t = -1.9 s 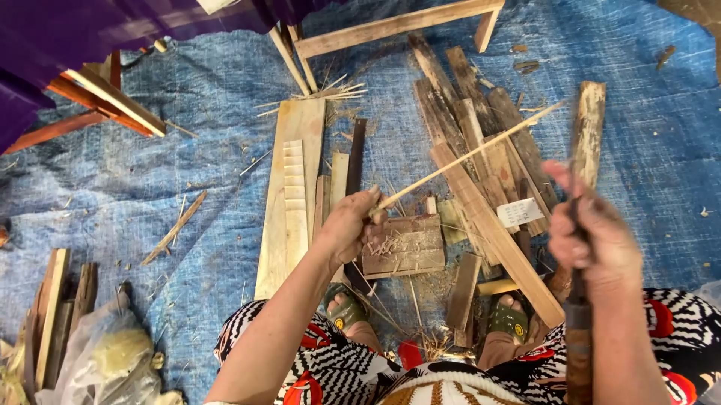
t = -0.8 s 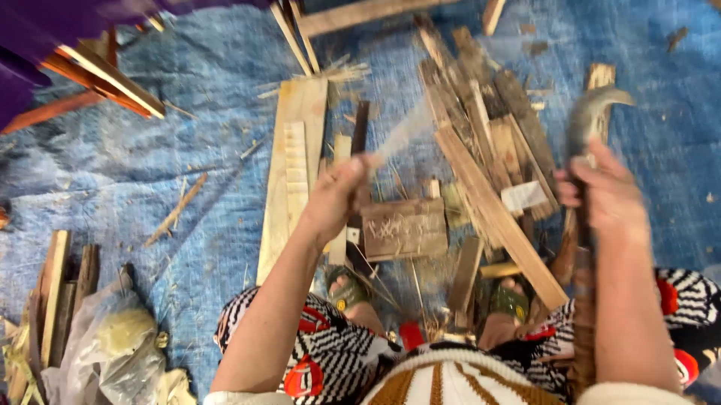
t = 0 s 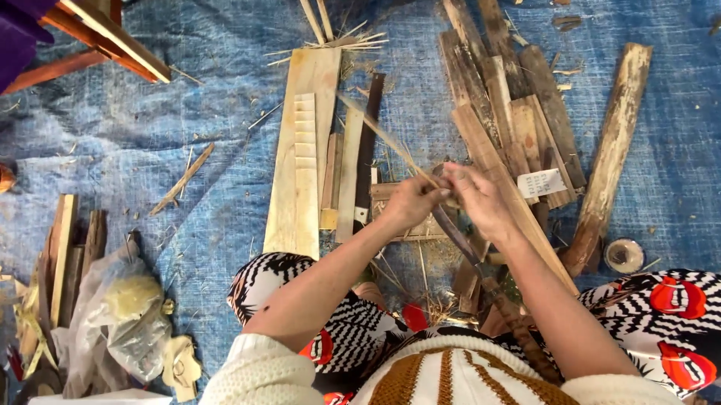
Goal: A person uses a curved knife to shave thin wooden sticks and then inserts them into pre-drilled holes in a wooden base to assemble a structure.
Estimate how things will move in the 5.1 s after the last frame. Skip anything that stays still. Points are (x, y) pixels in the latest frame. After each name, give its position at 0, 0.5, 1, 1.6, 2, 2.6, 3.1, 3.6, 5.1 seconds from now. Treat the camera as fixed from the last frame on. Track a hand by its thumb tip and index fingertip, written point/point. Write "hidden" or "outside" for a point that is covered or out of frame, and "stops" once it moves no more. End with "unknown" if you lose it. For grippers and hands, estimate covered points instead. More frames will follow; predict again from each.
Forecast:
long thin wooden stick: (389, 141) (416, 166) (392, 133) (376, 103) (384, 116) (400, 134) (373, 104) (391, 165) (372, 175)
flat brown plank with score marks: (513, 200) (513, 200) (513, 200) (508, 209) (477, 181) (472, 128) (459, 141) (476, 196) (474, 199)
left hand: (446, 194)/(445, 189) (380, 122)/(387, 127) (407, 125)/(421, 125) (373, 100)/(391, 104) (391, 107)/(400, 101) (405, 132)/(411, 120) (383, 94)/(383, 96) (436, 148)/(430, 152) (438, 156)/(423, 151)
right hand: (455, 169)/(445, 165) (458, 207)/(449, 211) (442, 204)/(433, 204) (506, 230)/(527, 212) (491, 209)/(497, 198) (510, 166)/(512, 163) (516, 184)/(517, 188) (478, 171)/(480, 156) (465, 145)/(473, 133)

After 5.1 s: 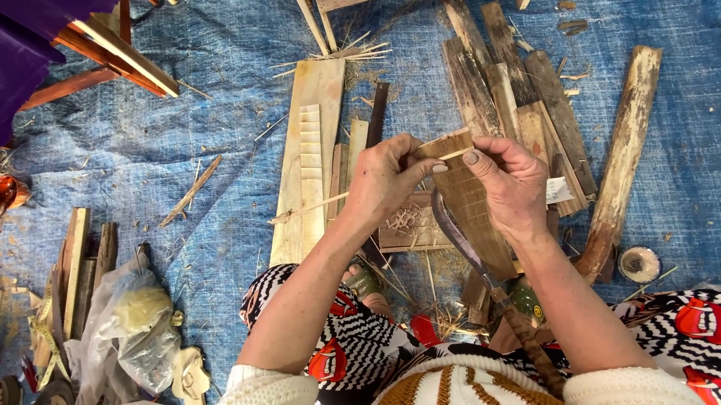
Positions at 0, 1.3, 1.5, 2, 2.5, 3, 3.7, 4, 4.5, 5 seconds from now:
curved knife with long wooden handle: (490, 283) (490, 283) (490, 283) (490, 283) (490, 283) (490, 283) (559, 269) (530, 287) (520, 286) (545, 290)
long thin wooden stick: (372, 188) (384, 179) (384, 179) (382, 180) (374, 167) (376, 153) (384, 170) (420, 186) (420, 191) (413, 188)
flat brown plank with score marks: (475, 211) (464, 209) (463, 209) (490, 193) (507, 158) (520, 214) stops
left hand: (438, 168)/(423, 163) (423, 169)/(427, 159) (422, 170)/(428, 159) (422, 173)/(427, 165) (407, 153)/(414, 147) (410, 139)/(415, 133) (424, 153)/(431, 146) (458, 177)/(468, 169) (460, 182)/(468, 180) (459, 180)/(467, 181)
right hand: (466, 156)/(474, 143) (476, 154)/(485, 146) (475, 156)/(487, 146) (518, 136)/(522, 123) (501, 85)/(499, 87) (457, 198)/(475, 188) (549, 195)/(540, 180) (500, 209)/(497, 168) (500, 214)/(490, 174) (536, 226)/(558, 144)

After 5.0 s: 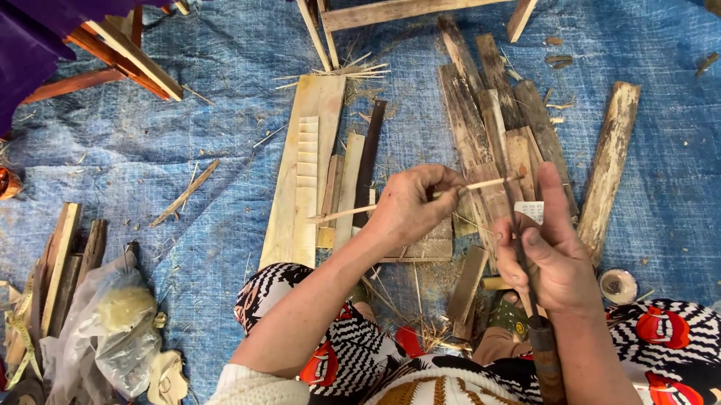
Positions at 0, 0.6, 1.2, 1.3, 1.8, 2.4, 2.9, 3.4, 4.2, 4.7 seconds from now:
curved knife with long wooden handle: (532, 298) (508, 297) (508, 298) (509, 299) (511, 300) (513, 301) (513, 302) (514, 303) (511, 304) (531, 294)
long thin wooden stick: (411, 199) (418, 203) (419, 206) (421, 207) (429, 208) (435, 211) (436, 217) (437, 218) (434, 229) (368, 197)
left hand: (455, 194)/(462, 195) (454, 199)/(461, 192) (452, 201)/(459, 200) (455, 203)/(461, 200) (467, 204)/(462, 210) (469, 211)/(462, 214) (474, 217)/(461, 225) (474, 221)/(464, 226) (472, 234)/(456, 239) (409, 173)/(412, 171)
right hand: (524, 239)/(546, 165) (485, 243)/(481, 186) (482, 239)/(480, 200) (485, 239)/(485, 202) (488, 241)/(487, 200) (489, 245)/(490, 205) (490, 247)/(492, 208) (488, 242)/(491, 209) (487, 245)/(493, 225) (517, 212)/(498, 172)

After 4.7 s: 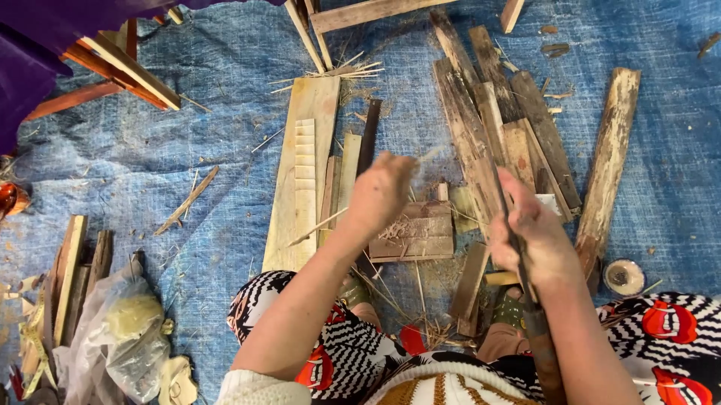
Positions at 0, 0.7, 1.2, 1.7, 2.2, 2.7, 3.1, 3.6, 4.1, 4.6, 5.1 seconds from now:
curved knife with long wooden handle: (530, 292) (465, 300) stops
long thin wooden stick: (366, 197) (378, 175) (374, 178) (369, 181) (374, 191) (371, 197) (364, 189) (347, 193) (404, 199) (422, 223) (385, 209)
short wooden peg: hidden hidden hidden hidden hidden hidden hidden hidden (490, 170) (468, 170) (449, 196)
left hand: (406, 172)/(410, 170) (426, 167)/(432, 160) (435, 167)/(430, 166) (433, 167)/(429, 166) (438, 195)/(450, 193) (433, 184)/(435, 184) (433, 189)/(436, 185) (415, 206)/(422, 207) (438, 161)/(440, 151) (446, 168)/(450, 152) (455, 198)/(459, 188)
right hand: (515, 210)/(496, 169) (486, 178)/(485, 163) (454, 164)/(447, 157) (449, 162)/(450, 158) (470, 194)/(461, 203) (463, 184)/(453, 178) (468, 187)/(455, 187) (457, 212)/(441, 214) (495, 173)/(488, 168) (473, 177)/(485, 174) (459, 208)/(460, 192)

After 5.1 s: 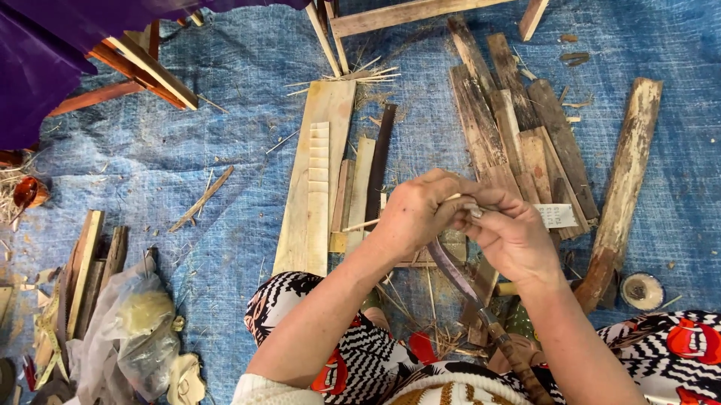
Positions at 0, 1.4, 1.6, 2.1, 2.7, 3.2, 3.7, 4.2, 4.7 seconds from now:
curved knife with long wooden handle: (479, 308) (517, 300) (517, 298) (520, 293) (506, 291) (497, 256) stops
long thin wooden stick: (400, 214) (410, 205) (413, 204) (434, 205) (375, 155) (382, 157) (377, 166) (395, 170) (399, 174)
short wooden peg: (464, 201) hidden hidden hidden (411, 130) (418, 125) (431, 124) (460, 129) (467, 137)
rectangular wooden block: (425, 240) (425, 240) (425, 240) (425, 240) (425, 240) (430, 220) hidden hidden hidden
left hand: (471, 204)/(475, 193) (451, 196)/(456, 192) (457, 197)/(460, 195) (463, 196)/(464, 195) (411, 139)/(416, 126) (416, 135)/(417, 119) (430, 137)/(426, 116) (454, 149)/(447, 121) (458, 153)/(456, 131)
right hand: (474, 214)/(475, 197) (480, 231)/(477, 193) (484, 230)/(479, 194) (493, 220)/(486, 195) (472, 238)/(483, 216) (467, 228)/(475, 207) (408, 284)/(409, 254) (415, 273)/(422, 243) (434, 272)/(449, 243)

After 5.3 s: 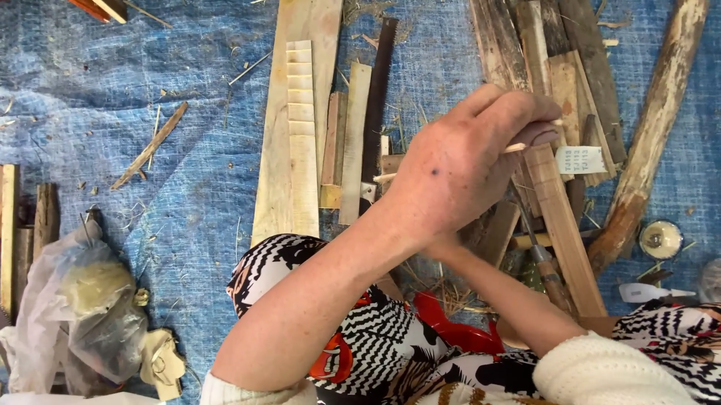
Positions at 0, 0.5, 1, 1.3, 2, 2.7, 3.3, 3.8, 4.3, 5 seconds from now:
long thin wooden stick: (448, 163) (419, 186) (435, 201) (423, 201) hidden hidden hidden hidden hidden hidden
short wooden peg: (555, 123) (501, 117) (492, 133) (510, 137) (537, 149) (580, 121) (577, 122) (579, 123) (585, 123) (589, 123)
short wooden peg: hidden (467, 197) (481, 158) (512, 148) (534, 158) (579, 129) (579, 130) (580, 130) (587, 130) (590, 130)
left hand: (534, 134)/(548, 110) (498, 122)/(508, 116) (497, 132)/(502, 129) (522, 134)/(501, 77) (558, 212)/(580, 39) (532, 143)/(537, 132) (525, 153)/(535, 140) (520, 153)/(531, 140) (527, 160)/(534, 146) (528, 157)/(535, 150)
right hand: (438, 212)/(466, 185) (464, 197)/(461, 190) (479, 160)/(478, 150) (527, 142)/(524, 147) (542, 151)/(529, 144) (612, 110)/(604, 104) (603, 145)/(611, 108) (612, 135)/(618, 108) stops

